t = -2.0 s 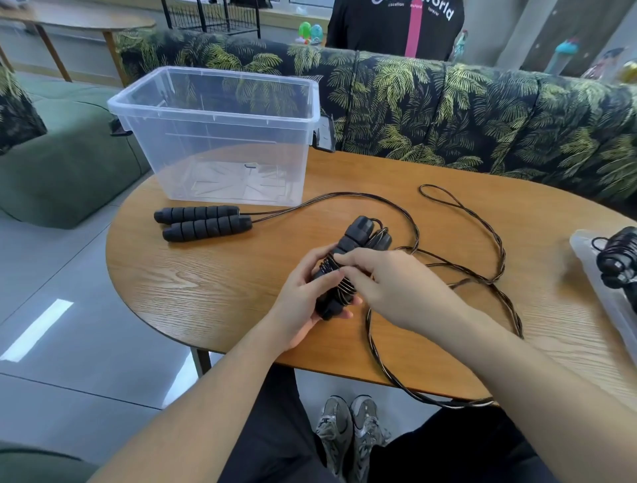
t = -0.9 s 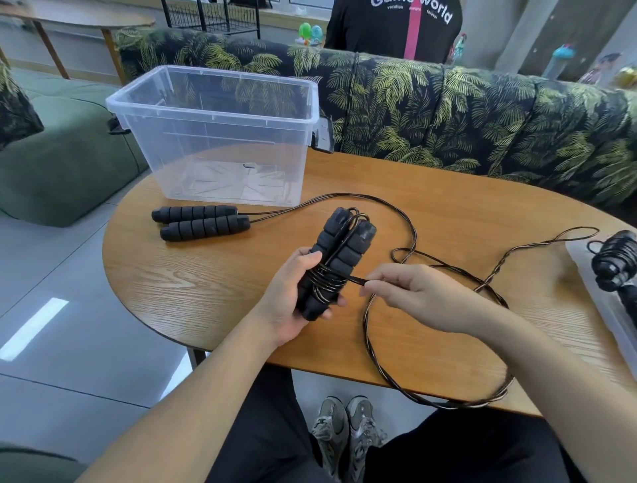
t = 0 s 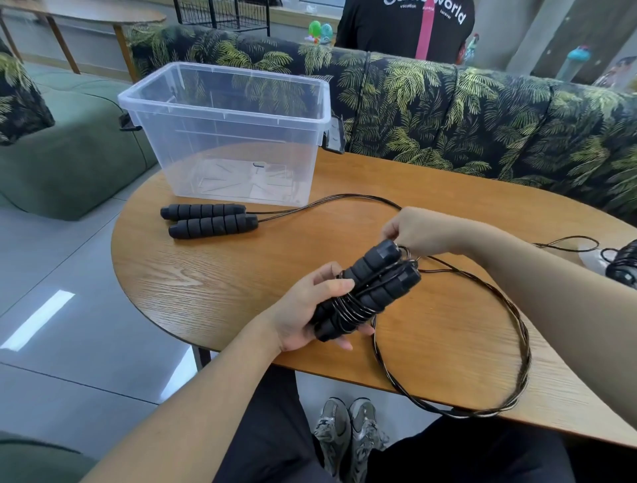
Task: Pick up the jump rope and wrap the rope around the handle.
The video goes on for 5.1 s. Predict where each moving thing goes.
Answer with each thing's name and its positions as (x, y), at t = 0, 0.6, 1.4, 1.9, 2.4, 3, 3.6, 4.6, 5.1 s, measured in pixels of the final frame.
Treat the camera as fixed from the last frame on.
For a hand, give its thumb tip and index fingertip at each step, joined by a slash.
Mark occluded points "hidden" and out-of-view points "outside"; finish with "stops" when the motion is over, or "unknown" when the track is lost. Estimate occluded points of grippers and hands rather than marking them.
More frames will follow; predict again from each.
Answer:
black jump rope with foam handles: (363, 292) (361, 300) (341, 270) (337, 270) (356, 292) (379, 313) (351, 281) (340, 285) (363, 302)
left hand: (356, 286)/(356, 283) (366, 288)/(374, 268) (335, 249)/(351, 260) (328, 247)/(366, 264) (351, 271)/(372, 286) (384, 303)/(392, 298) (362, 273)/(359, 264) (334, 263)/(373, 273) (372, 286)/(385, 298)
right hand: (376, 260)/(388, 262) (340, 263)/(345, 266) (368, 273)/(373, 290) (400, 277)/(389, 285) (385, 273)/(389, 282) (366, 278)/(368, 271) (375, 266)/(374, 281) (430, 267)/(432, 288) (366, 249)/(376, 255)

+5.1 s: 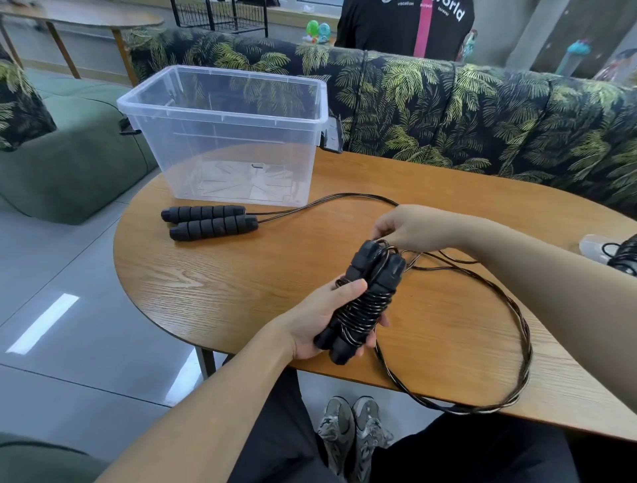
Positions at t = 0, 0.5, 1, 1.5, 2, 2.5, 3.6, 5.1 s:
black jump rope with foam handles: (362, 301) (376, 310) (353, 289) (353, 291) (364, 309) (372, 297) (370, 292) (370, 298)
left hand: (371, 284)/(384, 296) (404, 298)/(394, 295) (375, 274)/(375, 274) (358, 259)/(384, 286) (381, 279)/(393, 282) (391, 275)/(393, 267) (387, 270)/(378, 261) (386, 272)/(388, 263)
right hand: (365, 248)/(376, 253) (354, 268)/(366, 264) (379, 272)/(356, 264) (419, 279)/(407, 275) (402, 275)/(400, 272) (411, 240)/(400, 235) (432, 230)/(438, 201) (394, 273)/(396, 257)

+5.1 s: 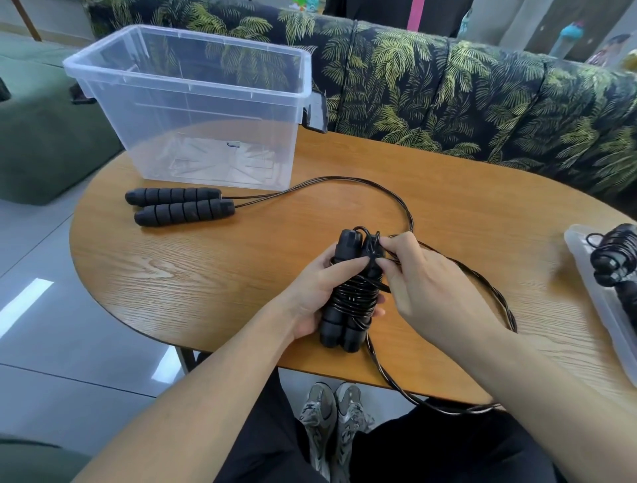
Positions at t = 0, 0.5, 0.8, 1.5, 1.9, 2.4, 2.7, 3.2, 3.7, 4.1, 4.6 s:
black jump rope with foam handles: (353, 291) (350, 292) (348, 286) (362, 286) (376, 241) (427, 238) (495, 245) (606, 249) outside outside outside
left hand: (370, 264)/(373, 254) (367, 264)/(370, 255) (362, 254)/(363, 248) (389, 250)/(368, 242) (401, 259)/(372, 217) (441, 266)/(431, 197) (503, 272)/(503, 201) (621, 269)/(595, 241) outside outside outside
right hand: (379, 265)/(382, 247) (381, 251)/(388, 249) (375, 244)/(367, 239) (373, 236)/(380, 254) (446, 210)/(431, 221) (465, 237)/(439, 236) (512, 239)/(491, 237) outside/(636, 232) outside outside outside

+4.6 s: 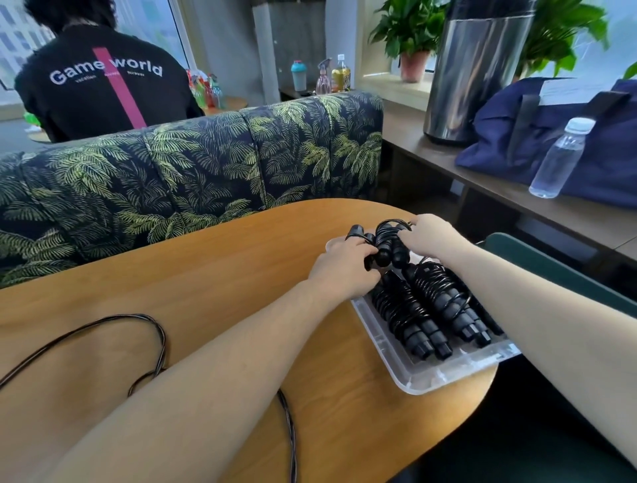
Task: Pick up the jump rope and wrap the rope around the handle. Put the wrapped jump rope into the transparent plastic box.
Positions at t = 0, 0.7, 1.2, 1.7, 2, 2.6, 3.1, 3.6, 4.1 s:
black jump rope with foam handles: outside outside outside outside outside outside (52, 480) (100, 428) (52, 390)
left hand: (376, 267)/(376, 245) (195, 377)/(203, 343) outside outside outside outside outside outside/(56, 445) outside/(31, 400)
right hand: (405, 230)/(409, 238) (199, 338)/(201, 316) outside (3, 480)/outside outside (49, 482)/outside outside (111, 386)/(123, 399) (59, 376)/(54, 379)

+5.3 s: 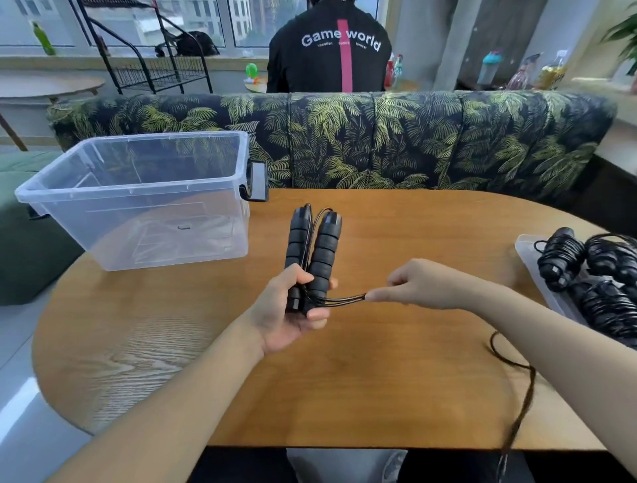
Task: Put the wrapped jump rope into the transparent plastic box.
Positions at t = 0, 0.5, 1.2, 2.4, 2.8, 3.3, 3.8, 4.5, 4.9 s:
black jump rope with foam handles: (313, 260) (363, 284) (346, 292) (326, 285) (323, 278) (366, 325) (346, 320) (293, 282) (301, 288)
left hand: (319, 282)/(333, 279) (346, 314)/(371, 311) (345, 312)/(331, 282) (334, 317)/(329, 299) (317, 301)/(319, 297) (335, 351)/(328, 329) (322, 333)/(323, 309) (302, 307)/(309, 296) (291, 294)/(316, 294)
right hand: (365, 297)/(406, 303) (381, 263)/(395, 270) (332, 257)/(357, 267) (349, 309)/(380, 330) (341, 304)/(363, 327) (378, 320)/(387, 326) (337, 284)/(344, 299) (327, 314)/(315, 317) (340, 306)/(361, 330)

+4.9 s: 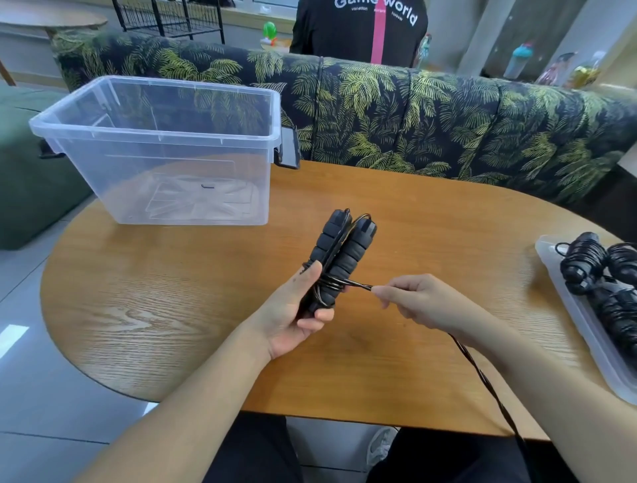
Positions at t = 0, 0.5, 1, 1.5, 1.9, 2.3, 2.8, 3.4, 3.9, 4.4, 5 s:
black jump rope with foam handles: (334, 263) (344, 266) (371, 301) (345, 286) (342, 273) (339, 272) (336, 272) (369, 319) (351, 285) (332, 279) (327, 284)
left hand: (331, 267)/(346, 271) (332, 272)/(347, 271) (367, 303)/(352, 294) (365, 276)/(362, 264) (348, 281)/(348, 277) (328, 253)/(349, 275) (322, 261)/(353, 282) (373, 307)/(358, 307) (359, 278)/(357, 272) (332, 286)/(343, 273) (315, 265)/(351, 284)
right hand: (373, 286)/(390, 311) (390, 271)/(392, 286) (360, 262)/(379, 261) (362, 256)/(353, 272) (373, 281)/(373, 301) (381, 292)/(402, 319) (402, 283)/(413, 300) (359, 274)/(371, 277) (355, 269)/(339, 273) (383, 285)/(385, 306) (389, 300)/(406, 325)

